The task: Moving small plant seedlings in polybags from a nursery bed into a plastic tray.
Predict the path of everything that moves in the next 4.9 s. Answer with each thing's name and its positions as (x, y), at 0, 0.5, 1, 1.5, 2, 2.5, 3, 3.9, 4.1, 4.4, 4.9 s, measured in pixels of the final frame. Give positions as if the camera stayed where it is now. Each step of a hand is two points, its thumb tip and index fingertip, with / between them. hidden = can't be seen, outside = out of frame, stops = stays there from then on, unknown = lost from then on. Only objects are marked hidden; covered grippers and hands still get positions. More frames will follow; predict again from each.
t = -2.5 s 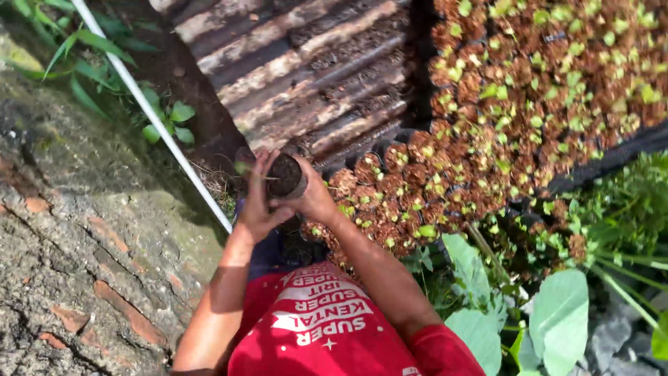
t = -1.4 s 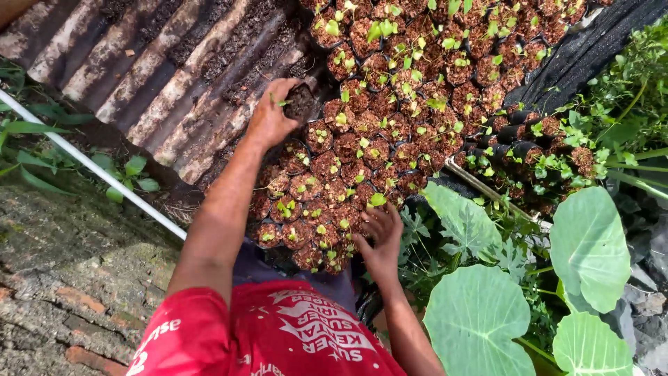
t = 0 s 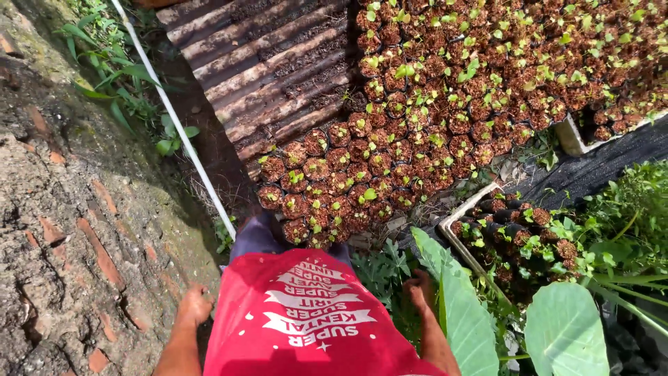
seedling in black polybag: hidden hidden hidden hidden hidden hidden hidden outside outside outside (313, 90)
left hand: (215, 292)/(206, 286) (203, 235)/(202, 228) (170, 227)/(165, 222) (160, 220)/(158, 218) (148, 134)/(143, 140) (114, 50)/(111, 51) outside/(70, 0) outside outside outside (298, 91)/(299, 93)
right hand: (405, 281)/(413, 266) (360, 309)/(368, 306) (307, 333)/(315, 324) (322, 298)/(328, 291) (300, 284)/(308, 282) (252, 230)/(262, 228) (263, 192)/(263, 205) (194, 177)/(197, 181) (194, 184)/(194, 184) (221, 174)/(224, 176) (267, 214)/(272, 211)

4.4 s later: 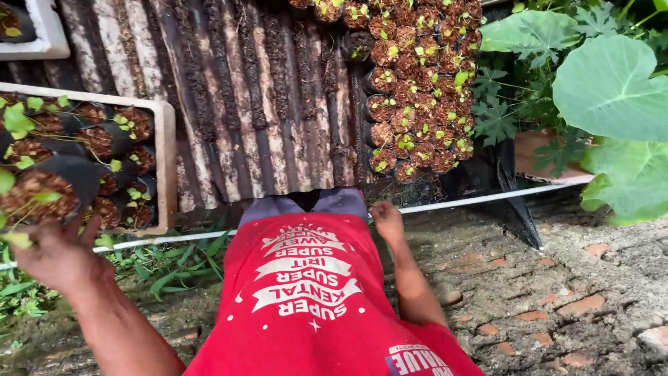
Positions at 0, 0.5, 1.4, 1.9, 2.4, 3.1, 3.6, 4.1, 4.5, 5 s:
seedling in black polybag: (47, 194) (340, 92) (354, 76) stops
seedling in black polybag: hidden hidden hidden hidden (107, 206) (352, 107) stops
seedling in black polybag: hidden hidden hidden hidden hidden hidden hidden hidden outside (173, 181)
left hand: (54, 227)/(36, 217) (324, 107)/(326, 107) (278, 132)/(280, 134) (52, 222)/(56, 227) (102, 233)/(101, 235) (343, 115)/(341, 111) (334, 114)/(327, 96) outside outside (198, 197)/(198, 184)
right hand: (372, 210)/(373, 208) (437, 186)/(434, 181) (449, 187)/(449, 185) (360, 163)/(359, 159) (366, 161)/(366, 161) (376, 129)/(363, 106) (375, 126)/(375, 110) (380, 129)/(376, 105) (376, 125)/(377, 104) (370, 119)/(369, 109)

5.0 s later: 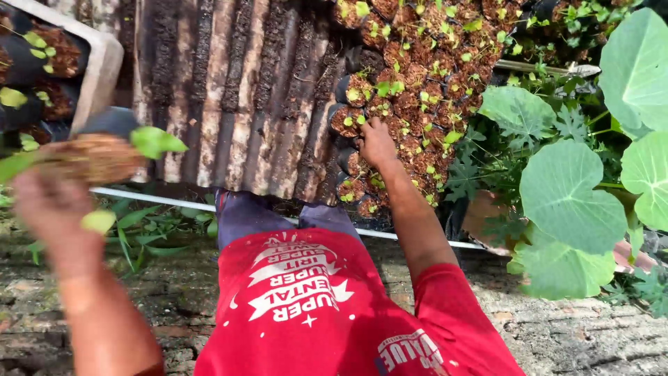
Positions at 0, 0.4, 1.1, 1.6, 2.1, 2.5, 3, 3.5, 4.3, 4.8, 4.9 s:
seedling in black polybag: (96, 153) (340, 150) stops
seedling in black polybag: hidden hidden hidden hidden outside (205, 177) (329, 175) stops
left hand: (129, 176)/(133, 161) (323, 156)/(323, 156) (300, 139)/(301, 139) outside outside (182, 181)/(184, 182) (321, 173)/(320, 172) (317, 169)/(312, 167) (19, 171)/outside outside/(20, 131) (1, 131)/(12, 132)
right hand: (358, 140)/(361, 129) (362, 146)/(364, 131) (361, 150)/(370, 124) (371, 142)/(373, 132) (368, 138)/(372, 131) (358, 151)/(363, 129) (351, 165)/(356, 157) (360, 166)/(357, 149) (361, 170)/(365, 149) (362, 168)/(361, 148) (361, 170)/(361, 145)

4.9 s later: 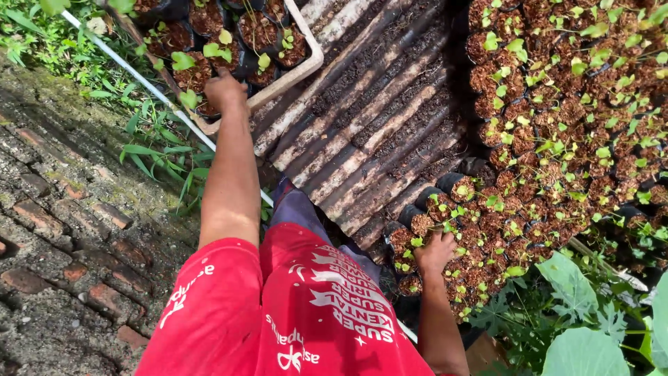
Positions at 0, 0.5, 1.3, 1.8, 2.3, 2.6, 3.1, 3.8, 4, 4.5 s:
seedling in black polybag: (225, 59) (258, 137) (382, 255) stops
seedling in black polybag: (259, 31) hidden hidden hidden (256, 26) (258, 34) (393, 135) (469, 146) stops
left hand: (223, 72)/(229, 78) (247, 157)/(247, 154) (367, 246)/(367, 240) (352, 224)/(355, 213) (246, 42)/(244, 51) (238, 41)/(240, 45) (362, 133)/(361, 134) (454, 148)/(448, 146) (453, 146)/(448, 142) (258, 54)/(260, 56)
right hand: (425, 251)/(436, 232) (423, 243)/(432, 229) (396, 253)/(412, 240) (392, 250)/(412, 234) (394, 252)/(422, 235) (393, 243)/(424, 232) (425, 219)/(453, 208) (418, 258)/(443, 247) (420, 248)/(446, 237) (397, 237)/(418, 224)

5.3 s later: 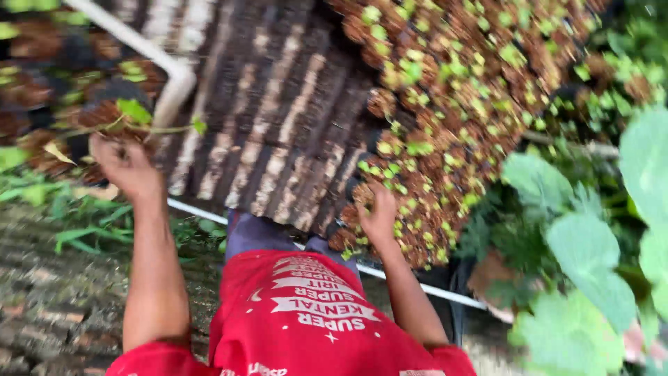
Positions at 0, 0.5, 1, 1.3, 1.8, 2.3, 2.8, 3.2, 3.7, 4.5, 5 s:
seedling in black polybag: (117, 117) (356, 135) (366, 135) stops
seedling in black polybag: hidden hidden hidden hidden hidden hidden hidden outside (54, 132) (354, 154) (358, 151)
left hand: (128, 142)/(119, 132) (352, 149)/(349, 154) (364, 149)/(348, 143) (366, 146)/(356, 130) (330, 143)/(324, 129) outside outside outside (35, 156)/(38, 162) (342, 155)/(337, 154) (351, 154)/(347, 150)
right hand: (359, 199)/(368, 184) (371, 176)/(377, 154) (373, 171)/(376, 145) (372, 168)/(379, 142) (372, 168)/(374, 143) (371, 169)/(379, 144) (369, 169)/(381, 146) (371, 171)/(384, 149) (371, 168)/(378, 145) (372, 182)/(365, 160) (371, 179)/(372, 161)

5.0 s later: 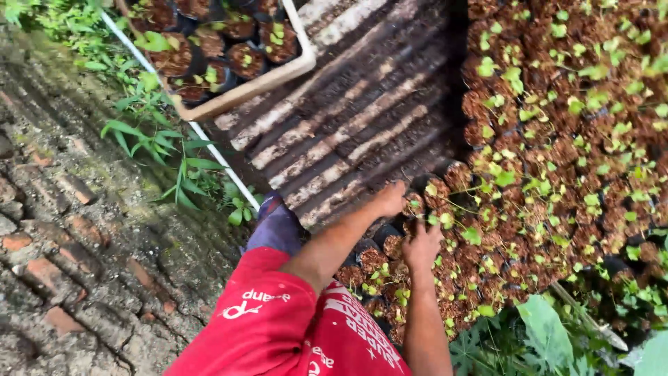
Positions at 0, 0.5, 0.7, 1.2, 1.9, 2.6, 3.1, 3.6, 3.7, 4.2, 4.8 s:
seedling in black polybag: hidden (175, 53) (179, 51) (295, 155) (388, 222) (382, 216) stops
seedling in black polybag: hidden hidden hidden hidden hidden hidden outside (273, 89) (304, 158) (360, 231) (363, 232)
left hand: (404, 203)/(401, 197) (203, 63)/(144, 52) (207, 55)/(157, 41) (296, 172)/(287, 135) (380, 233)/(386, 205) (165, 38)/(140, 19) outside (256, 112)/(252, 104) (287, 158)/(282, 158) (353, 223)/(356, 218) (356, 220)/(360, 213)
right hand: (408, 234)/(418, 219) (408, 232)/(421, 212) (407, 234)/(421, 212) (404, 230)/(413, 219) (401, 233)/(415, 214) (398, 230)/(420, 215) (401, 231)/(422, 213) (405, 222)/(415, 212) (396, 225)/(411, 211) (376, 238)/(403, 224) (378, 232)/(412, 219)

